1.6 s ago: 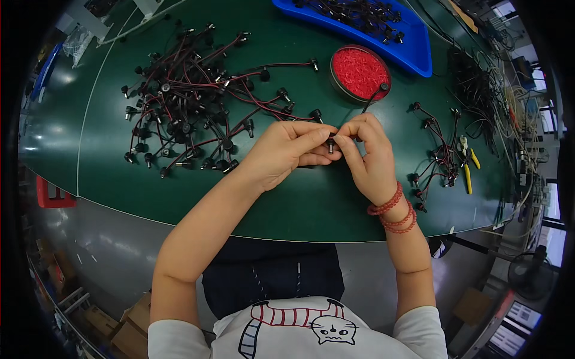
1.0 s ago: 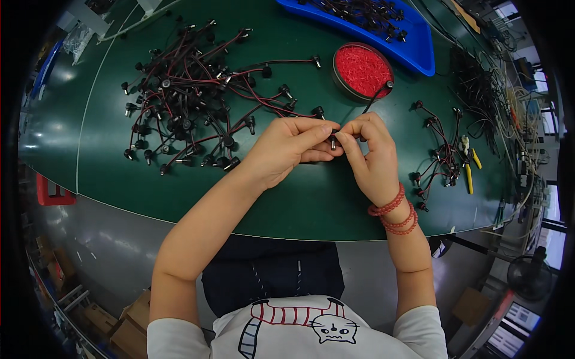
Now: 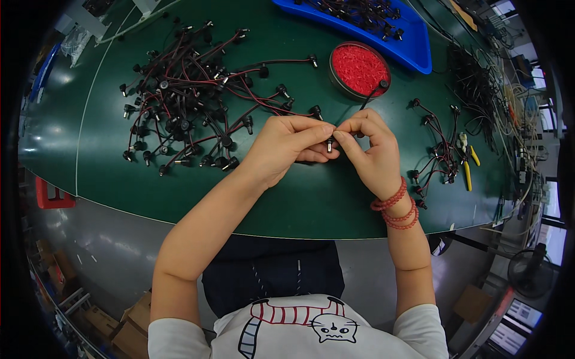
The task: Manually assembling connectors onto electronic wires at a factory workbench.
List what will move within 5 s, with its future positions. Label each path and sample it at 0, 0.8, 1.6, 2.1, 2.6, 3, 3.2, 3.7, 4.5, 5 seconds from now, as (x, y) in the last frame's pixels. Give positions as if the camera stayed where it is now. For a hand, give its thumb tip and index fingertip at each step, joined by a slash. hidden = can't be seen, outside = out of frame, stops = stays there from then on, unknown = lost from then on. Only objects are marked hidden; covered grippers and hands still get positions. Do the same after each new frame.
red-black cable with angled plugs: (360, 109) (356, 109) (360, 113) (355, 112) (357, 116) (342, 112) (312, 128) (277, 126) (275, 123) (276, 120)
left hand: (326, 128)/(334, 131) (320, 120)/(332, 124) (324, 129)/(333, 127) (320, 128)/(330, 123) (320, 131)/(324, 124) (275, 130)/(282, 116) (241, 132)/(239, 104) (329, 135)/(335, 124) (329, 130)/(336, 127) (326, 125)/(335, 123)
right hand: (338, 138)/(343, 135) (344, 136)/(346, 132) (341, 137)/(345, 132) (343, 145)/(334, 136) (371, 124)/(369, 101) (377, 116)/(379, 99) (358, 134)/(361, 120) (357, 115)/(359, 107) (360, 114)/(357, 107) (345, 132)/(348, 130)

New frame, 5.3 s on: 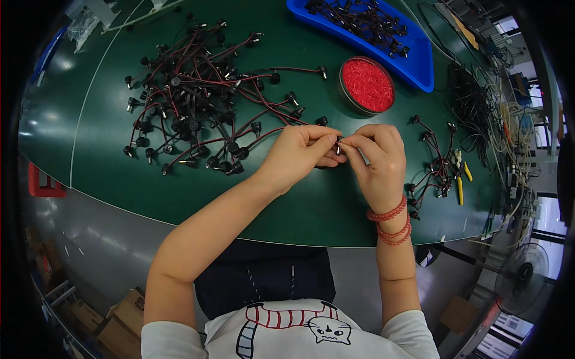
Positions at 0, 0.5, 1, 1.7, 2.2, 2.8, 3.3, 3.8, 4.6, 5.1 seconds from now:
red-black cable with angled plugs: (286, 128) (286, 128) (286, 129) (292, 133) (433, 165) (435, 164) stops
red-black cable with angled plugs: (286, 115) (286, 115) (286, 115) (286, 115) (286, 115) (283, 112) (302, 135) (338, 150) (363, 174) (362, 163)
left hand: (335, 137)/(343, 137) (336, 139)/(342, 135) (336, 144)/(344, 137) (346, 172)/(359, 145) (332, 210)/(337, 200) (333, 141)/(331, 130) (262, 108)/(270, 89) (287, 107)/(288, 92) (330, 164)/(337, 155) (330, 158)/(338, 147)
right hand: (351, 145)/(353, 141) (353, 147)/(355, 143) (344, 147)/(343, 140) (358, 158)/(361, 148) (452, 206)/(453, 196) (422, 160)/(428, 148) (340, 159)/(340, 141) (381, 183)/(382, 169) (387, 100)/(386, 93) (375, 109)/(375, 108)

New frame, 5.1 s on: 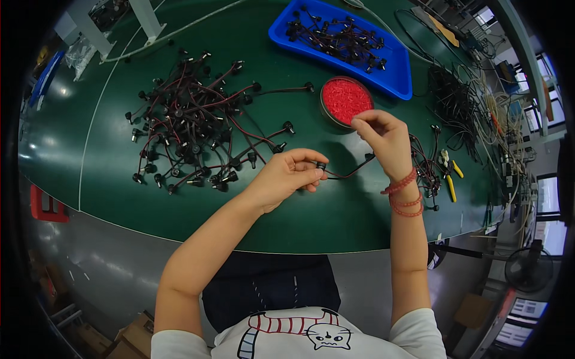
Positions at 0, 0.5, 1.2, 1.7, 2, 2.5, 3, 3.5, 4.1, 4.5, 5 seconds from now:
red-black cable with angled plugs: (349, 174) (347, 155) (347, 155) (343, 155) (342, 153) (318, 171) (285, 155) (277, 151) stops
left hand: (319, 172)/(326, 162) (320, 159)/(327, 149) (320, 155)/(330, 153) (315, 154)/(323, 152) (312, 155)/(319, 152) (287, 156)/(291, 153) (323, 167)/(325, 152) (321, 174)/(326, 166) (320, 169)/(329, 163) (320, 161)/(330, 160) (320, 159)/(329, 159)
right hand: (356, 124)/(357, 123) (345, 157)/(343, 151) (338, 162)/(340, 157) (336, 164)/(331, 155) (331, 170)/(322, 159) (358, 160)/(354, 149) (328, 169)/(328, 157) (352, 109)/(355, 103) (353, 149)/(350, 144) (340, 162)/(342, 156) (335, 167)/(336, 162)

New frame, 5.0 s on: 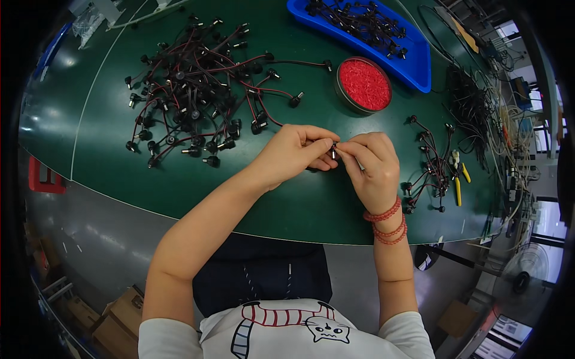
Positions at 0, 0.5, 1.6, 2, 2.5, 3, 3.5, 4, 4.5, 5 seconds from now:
red-black cable with angled plugs: (283, 127) (283, 125) (302, 117) (323, 129) (434, 159) hidden hidden hidden hidden hidden
red-black cable with angled plugs: hidden hidden hidden hidden (254, 87) (246, 70) (179, 22) (123, 98) (238, 148) (350, 155)
left hand: (329, 140)/(339, 142) (333, 144)/(340, 143) (329, 152)/(343, 123) (341, 174)/(361, 144) (288, 114)/(283, 108) (195, 90)/(221, 81) (112, 0)/outside (100, 78)/(111, 68) (186, 61)/(197, 72) (322, 137)/(325, 139)
right hand: (345, 151)/(346, 146) (345, 152)/(348, 146) (339, 153)/(331, 140) (358, 167)/(352, 156) (445, 192)/(444, 185) (436, 169)/(435, 164) (394, 125)/(392, 120) (363, 84)/(364, 83) (368, 79)/(370, 80) (365, 88)/(369, 89)

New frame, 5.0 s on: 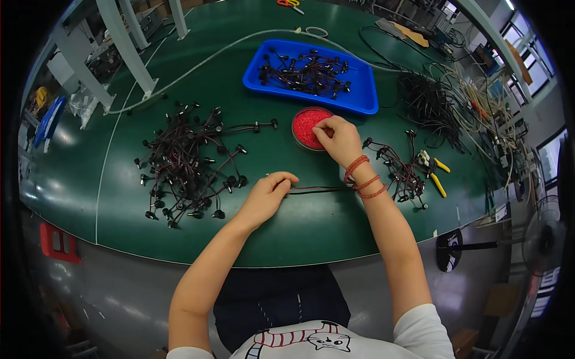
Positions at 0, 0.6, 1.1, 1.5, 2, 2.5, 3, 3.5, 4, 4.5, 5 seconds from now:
red-black cable with angled plugs: (319, 188) (330, 183) (322, 178) (323, 178) (318, 177) (310, 169) (282, 167) (279, 175) (257, 186) stops
left hand: (291, 181)/(295, 181) (296, 175)/(307, 173) (294, 173)/(307, 171) (295, 174)/(309, 172) (293, 175)/(304, 172) (281, 172)/(288, 168) (247, 181)/(242, 175) (313, 171)/(310, 164) (304, 191)/(303, 184) (309, 198)/(312, 202) (304, 203)/(304, 192)
right hand: (318, 130)/(322, 130) (315, 170)/(315, 170) (312, 177)/(312, 173) (311, 179)/(311, 175) (316, 184)/(305, 178) (315, 178)/(304, 170) (336, 136)/(335, 130) (324, 131)/(327, 131) (321, 187)/(320, 184) (318, 199)/(317, 194) (316, 197)/(316, 194)

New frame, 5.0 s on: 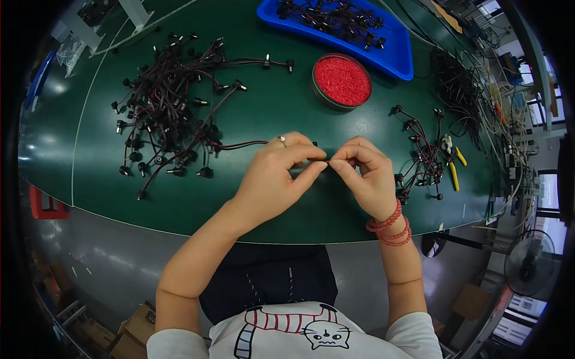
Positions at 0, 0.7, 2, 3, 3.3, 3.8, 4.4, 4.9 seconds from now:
red-black cable with angled plugs: (263, 142) (263, 149) (266, 134) (267, 132) (268, 130) (274, 139) (433, 151) hidden
red-black cable with angled plugs: hidden hidden (205, 145) (205, 145) (205, 145) (205, 145) (193, 140) hidden
left hand: (319, 171)/(320, 157) (308, 163)/(311, 144) (309, 148)/(319, 142) (313, 151)/(322, 143) (313, 152)/(325, 142) (316, 170)/(329, 155) (205, 167)/(205, 152) unknown
right hand: (334, 165)/(335, 161) (332, 149)/(333, 147) (327, 154)/(329, 148) (326, 154)/(328, 149) (325, 151)/(327, 145) (339, 159)/(340, 148) (443, 177)/(444, 171) (357, 84)/(357, 79)

